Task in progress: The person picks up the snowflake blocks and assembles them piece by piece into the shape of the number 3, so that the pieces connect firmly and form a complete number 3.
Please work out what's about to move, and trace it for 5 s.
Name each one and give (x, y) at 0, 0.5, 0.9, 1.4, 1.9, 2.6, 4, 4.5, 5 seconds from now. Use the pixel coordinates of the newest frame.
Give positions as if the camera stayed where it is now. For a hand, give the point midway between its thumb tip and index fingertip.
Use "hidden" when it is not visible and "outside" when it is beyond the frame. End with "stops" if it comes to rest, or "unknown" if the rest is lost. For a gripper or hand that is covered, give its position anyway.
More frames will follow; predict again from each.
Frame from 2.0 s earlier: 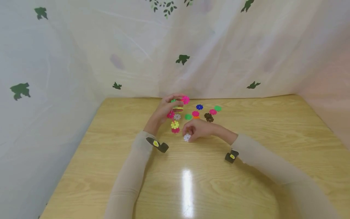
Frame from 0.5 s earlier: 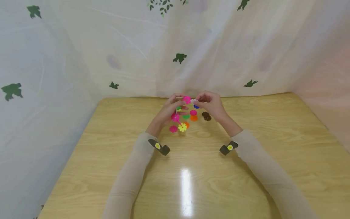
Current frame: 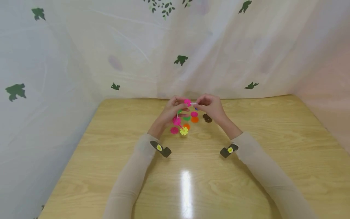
orange snowflake block: (187, 127) (187, 127) (187, 127) (187, 127) (187, 127) (190, 126) (196, 105) stops
right hand: (195, 105) (195, 108) (195, 108) (197, 108) (194, 114) (191, 128) (198, 104) stops

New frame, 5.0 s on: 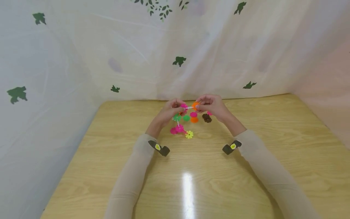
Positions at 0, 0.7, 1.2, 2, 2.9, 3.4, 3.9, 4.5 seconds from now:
right hand: (197, 104) (197, 105) (197, 104) (197, 103) (195, 106) (203, 106) (205, 115) (206, 115)

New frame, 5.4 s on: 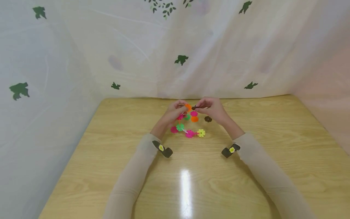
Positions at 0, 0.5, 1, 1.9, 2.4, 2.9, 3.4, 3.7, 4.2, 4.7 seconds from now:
right hand: (196, 108) (195, 108) (195, 109) (195, 110) (195, 111) (195, 111) (197, 111) (205, 113) (207, 120) (203, 117)

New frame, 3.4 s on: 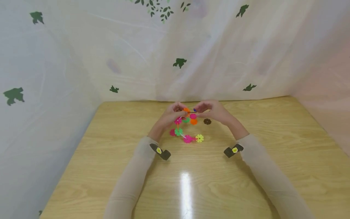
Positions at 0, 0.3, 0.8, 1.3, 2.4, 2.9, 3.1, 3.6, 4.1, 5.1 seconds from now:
brown snowflake block: (207, 122) (207, 122) (207, 121) (203, 120) (194, 109) stops
right hand: (196, 113) (204, 115) (207, 122) (203, 119) (197, 107) (196, 107) (196, 106) (197, 107) (197, 107) (209, 106)

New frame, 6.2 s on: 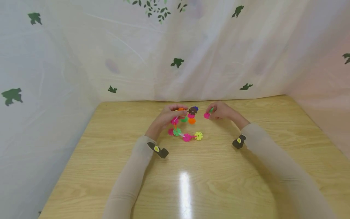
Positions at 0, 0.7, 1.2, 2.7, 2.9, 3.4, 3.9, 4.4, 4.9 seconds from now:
pink snowflake block: (207, 116) (202, 115) (199, 108) stops
right hand: (208, 116) (203, 114) (199, 108) (199, 110) stops

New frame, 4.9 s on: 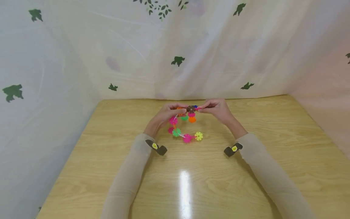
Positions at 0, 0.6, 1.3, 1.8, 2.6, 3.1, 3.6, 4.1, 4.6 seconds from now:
green snowflake block: hidden hidden hidden (212, 109) (212, 109) (214, 110) (216, 115) (209, 115) (203, 110)
right hand: (200, 110) (199, 111) (205, 109) (212, 105) (211, 108) (214, 111) (215, 114) (209, 113) (204, 109)

